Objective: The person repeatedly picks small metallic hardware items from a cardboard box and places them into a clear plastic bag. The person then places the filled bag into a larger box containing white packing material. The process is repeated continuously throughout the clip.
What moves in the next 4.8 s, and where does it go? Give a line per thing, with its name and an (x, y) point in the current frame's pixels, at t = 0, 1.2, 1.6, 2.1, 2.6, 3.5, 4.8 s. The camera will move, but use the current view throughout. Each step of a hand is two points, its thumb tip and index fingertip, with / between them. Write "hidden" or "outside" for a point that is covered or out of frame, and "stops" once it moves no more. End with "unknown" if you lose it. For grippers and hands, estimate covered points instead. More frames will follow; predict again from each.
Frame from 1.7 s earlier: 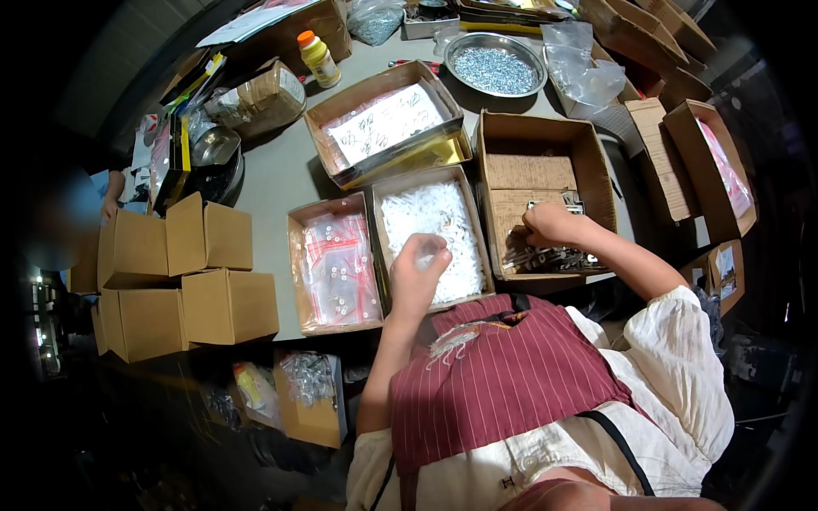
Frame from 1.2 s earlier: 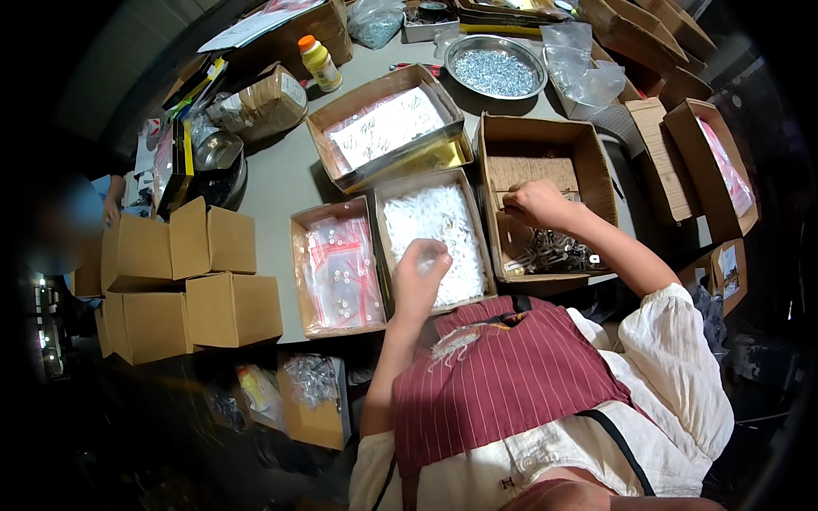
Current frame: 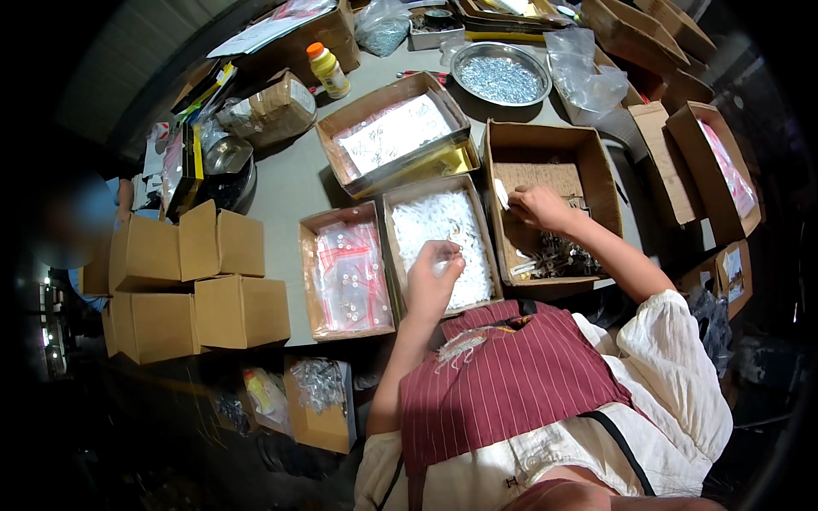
small clear zip bag: (444, 263) (419, 262) (359, 299) (286, 365) (291, 391) hidden hidden
small clear zip bag: hidden hidden hidden hidden hidden (414, 245) (441, 250)
bunch of slotted metal brackets: (502, 195) (424, 265) (367, 304) (297, 367) hidden hidden hidden
left hand: (460, 259)/(453, 249) (407, 256)/(401, 239) (347, 284)/(349, 284) (265, 373)/(267, 370) (289, 391)/(278, 390) (410, 270)/(385, 244) (443, 251)/(430, 231)
right hand: (517, 214)/(512, 201) (439, 253)/(433, 233) (361, 293)/(362, 268) (336, 285)/(329, 267) (344, 275)/(334, 266) (442, 231)/(431, 222) (492, 274)/(451, 263)

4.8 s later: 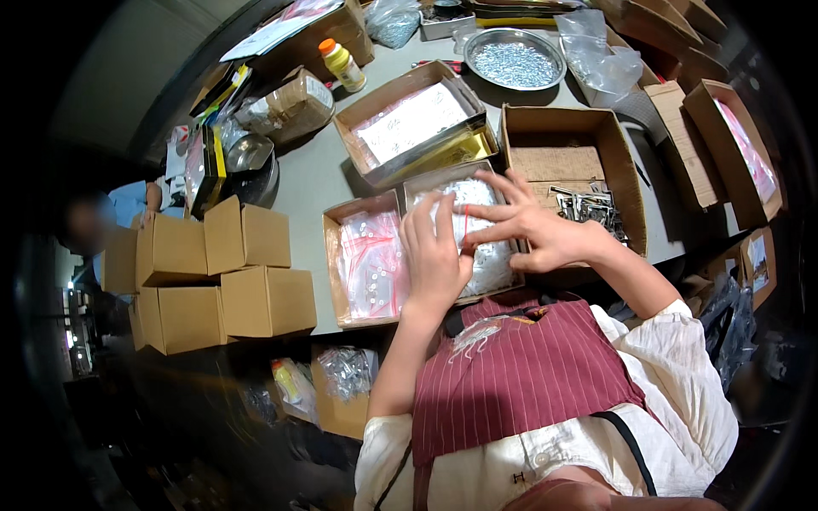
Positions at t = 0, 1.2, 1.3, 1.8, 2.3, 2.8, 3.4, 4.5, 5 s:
small clear zip bag: (463, 234) (469, 245) (473, 246) (475, 252) (465, 254) (461, 257) (456, 258) (493, 240) (484, 254)
bunch of slotted metal brackets: hidden hidden hidden hidden (546, 216) (543, 210) (534, 202) (507, 235) (497, 235)
left hand: (465, 235)/(452, 215) (485, 241)/(474, 230) (488, 245)/(478, 233) (491, 251)/(485, 242) (479, 250)/(475, 243) (474, 252)/(471, 246) (469, 250)/(467, 245) (506, 242)/(495, 233) (502, 254)/(487, 238)
right hand: (514, 257)/(472, 246) (480, 251)/(463, 222) (493, 222)/(481, 193) (562, 231)/(554, 207) (557, 231)/(556, 215) (552, 207)/(551, 196) (538, 202)/(541, 195) (518, 229)/(513, 219) (523, 266)/(491, 253)

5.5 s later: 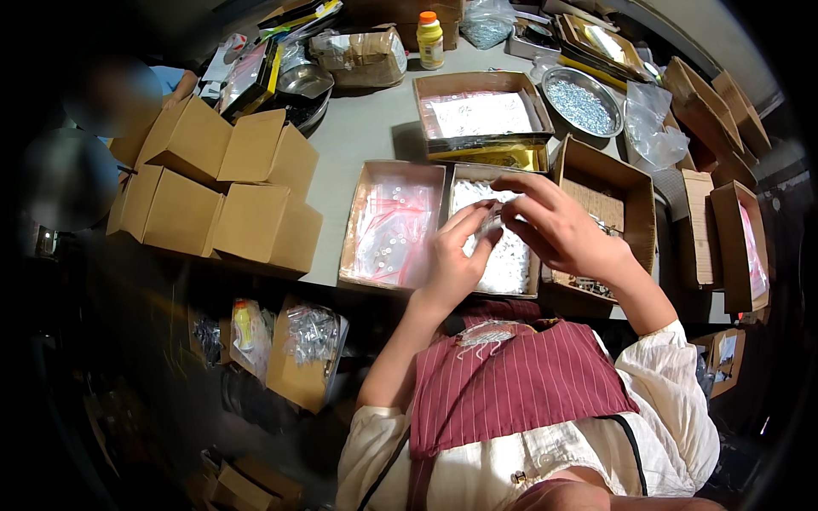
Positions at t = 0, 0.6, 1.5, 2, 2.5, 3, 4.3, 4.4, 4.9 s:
small clear zip bag: (489, 224) (425, 236) hidden hidden hidden hidden hidden hidden hidden
small clear zip bag: hidden hidden (390, 238) (418, 243) (422, 248) (486, 232) (486, 243) (475, 246) (488, 244)
bunch of slotted metal brackets: (492, 220) (436, 246) hidden hidden hidden hidden hidden hidden hidden
bunch of slotted metal brackets: hidden hidden hidden hidden hidden hidden (565, 212) (552, 220) (552, 231)
left hand: (497, 230)/(492, 208) (418, 216)/(416, 217) (306, 300)/(306, 294) (399, 234)/(400, 221) (423, 232)/(420, 229) (495, 243)/(476, 233) (498, 246)/(490, 238) (492, 248)/(486, 240) (503, 249)/(498, 239)
right hand: (515, 230)/(512, 213) (436, 227)/(435, 203) (400, 227)/(403, 220) (447, 234)/(445, 220) (494, 249)/(490, 242) (528, 212)/(521, 200) (568, 213)/(573, 211) (558, 227)/(559, 223) (546, 255)/(547, 247)

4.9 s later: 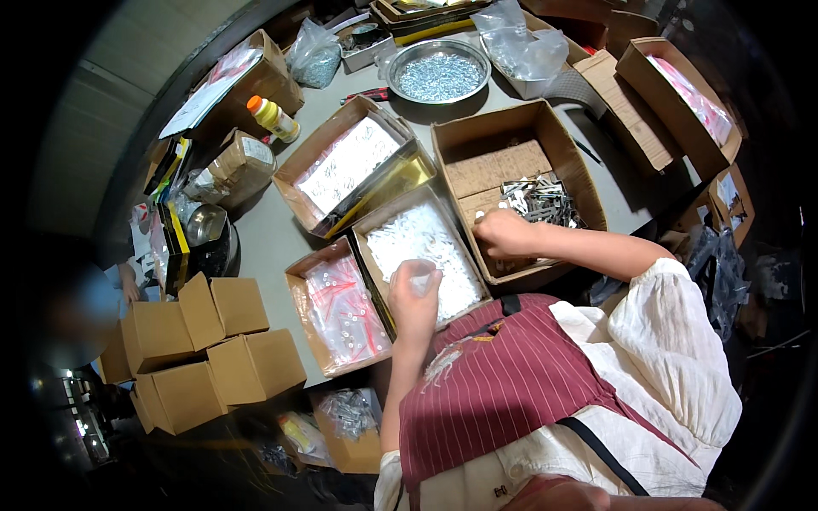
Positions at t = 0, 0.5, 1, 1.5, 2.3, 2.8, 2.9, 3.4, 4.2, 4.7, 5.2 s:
small clear zip bag: (421, 280) (444, 272) (408, 271) (337, 337) (330, 400) (331, 399) (334, 398) hidden hidden hidden hidden
small clear zip bag: hidden hidden hidden hidden hidden hidden hidden (340, 318) (350, 300) (371, 301) (419, 264)
bunch of slotted metal brackets: (479, 218) (446, 253) (412, 270) (346, 344) (334, 400) (334, 400) (339, 399) hidden hidden hidden hidden
left hand: (437, 274)/(426, 269) (454, 269)/(443, 256) (409, 280)/(404, 264) (315, 332)/(319, 329) (320, 397)/(320, 397) (319, 407)/(319, 406) (320, 410)/(320, 410) (330, 396)/(327, 391) (346, 296)/(348, 289) (376, 288)/(369, 297) (428, 270)/(414, 268)
right hand: (487, 244)/(484, 235) (465, 297)/(450, 281) (432, 264)/(418, 256) (321, 333)/(328, 312) (324, 396)/(325, 386) (332, 384)/(330, 377) (332, 369)/(330, 361) (346, 310)/(344, 301) (447, 288)/(442, 283) (428, 259)/(425, 254) (432, 248)/(414, 235)

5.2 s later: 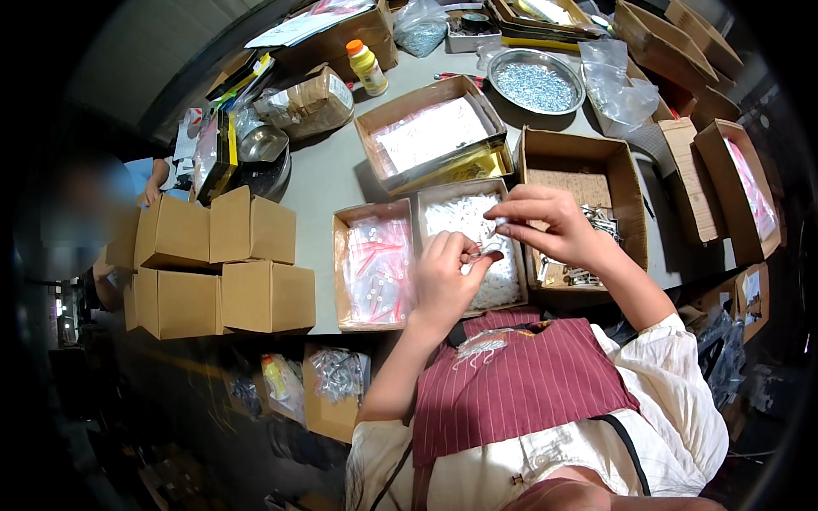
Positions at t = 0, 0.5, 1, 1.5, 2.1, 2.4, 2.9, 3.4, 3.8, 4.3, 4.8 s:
small clear zip bag: (483, 245) (486, 254) (480, 259) (476, 265) (483, 268) (486, 269) (503, 265) (518, 269) (513, 270) (513, 258) (511, 263)
bunch of slotted metal brackets: hidden hidden hidden (544, 225) (540, 225) (542, 225) (541, 225) (575, 216) (524, 247) (517, 246) (511, 261)
left hand: (485, 255)/(474, 248) (495, 257)/(486, 231) (496, 256)/(485, 244) (491, 263)/(482, 255) (498, 266)/(489, 256) (499, 269)/(492, 259) (516, 266)/(506, 254) (532, 271)/(519, 256) (513, 268)/(512, 250) (521, 264)/(512, 250) (521, 265)/(513, 245)
right hand: (505, 234)/(492, 216) (532, 261)/(497, 248) (546, 248)/(551, 234) (548, 254)/(555, 249) (556, 253)/(559, 248) (550, 254)/(554, 251) (545, 252)/(547, 243) (584, 225)/(585, 223) (526, 280)/(527, 267) (530, 250)/(542, 240) (534, 267)/(524, 251)

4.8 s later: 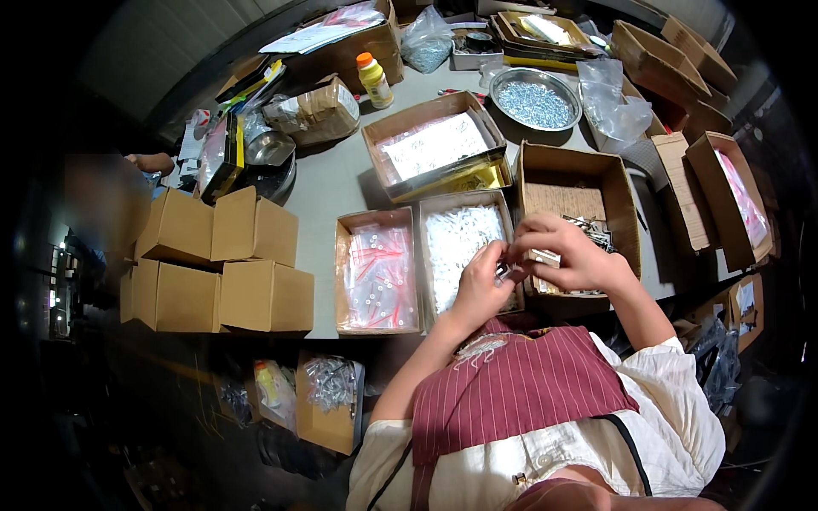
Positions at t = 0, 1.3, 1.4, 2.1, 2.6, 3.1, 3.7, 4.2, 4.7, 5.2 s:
small clear zip bag: (509, 268) (332, 359) (312, 372) hidden hidden hidden hidden hidden hidden hidden
small clear zip bag: hidden hidden (379, 285) (399, 297) (402, 278) (429, 280) (477, 265) (486, 264) (482, 266) (463, 287)
bunch of slotted metal brackets: (509, 267) (339, 366) hidden hidden hidden hidden hidden hidden hidden hidden
bunch of slotted metal brackets: hidden hidden hidden hidden hidden hidden hidden hidden (541, 245) (536, 265)
left hand: (518, 272)/(511, 253) (309, 355)/(312, 355) (306, 376)/(305, 374) (387, 277)/(384, 264) (393, 265)/(393, 265) (438, 271)/(435, 266) (485, 267)/(478, 251) (486, 258)/(482, 228) (495, 268)/(486, 260) (476, 287)/(468, 279)
right hand: (530, 271)/(521, 256) (373, 308)/(371, 294) (386, 286)/(388, 272) (414, 282)/(401, 276) (472, 282)/(468, 276) (493, 250)/(487, 242) (503, 257)/(487, 247) (535, 274)/(493, 264) (561, 261)/(557, 254) (550, 292)/(542, 285)

